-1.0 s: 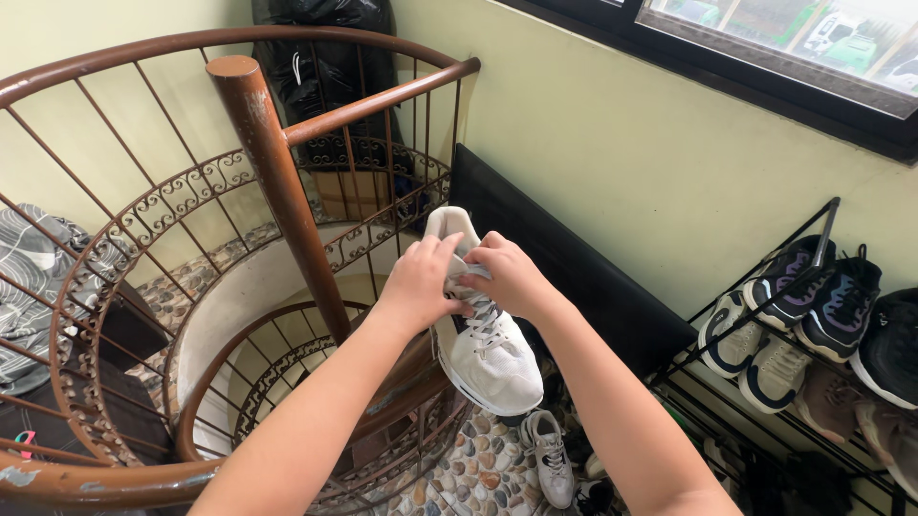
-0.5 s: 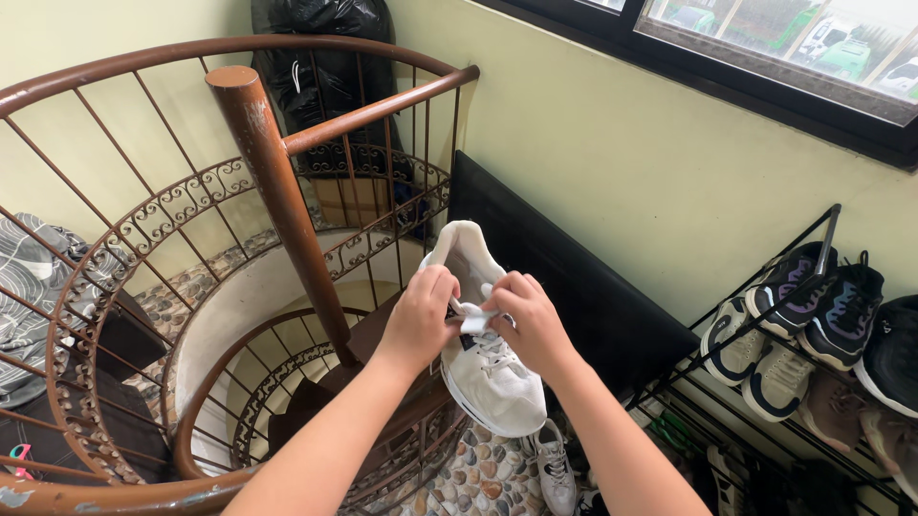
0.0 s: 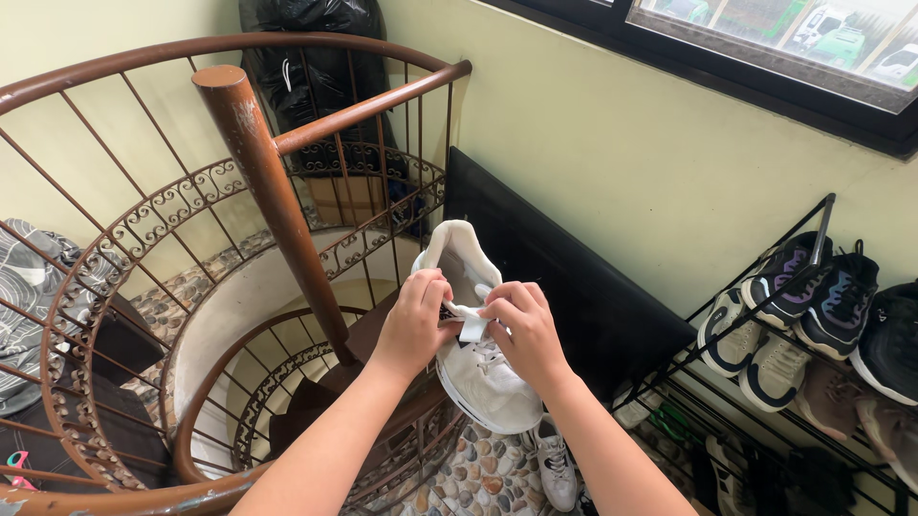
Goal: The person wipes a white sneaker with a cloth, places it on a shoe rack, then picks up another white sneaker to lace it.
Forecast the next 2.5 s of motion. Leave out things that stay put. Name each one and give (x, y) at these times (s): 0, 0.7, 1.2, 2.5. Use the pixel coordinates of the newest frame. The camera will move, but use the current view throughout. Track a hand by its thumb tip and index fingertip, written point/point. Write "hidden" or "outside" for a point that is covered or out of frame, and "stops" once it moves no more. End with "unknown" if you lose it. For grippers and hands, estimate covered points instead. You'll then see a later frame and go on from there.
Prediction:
left hand: (463, 325)/(447, 295) (444, 300)/(438, 296) (416, 286)/(405, 288) (472, 253)/(467, 240)
right hand: (491, 324)/(486, 315) (506, 292)/(500, 279) (526, 265)/(534, 269) (485, 256)/(481, 243)

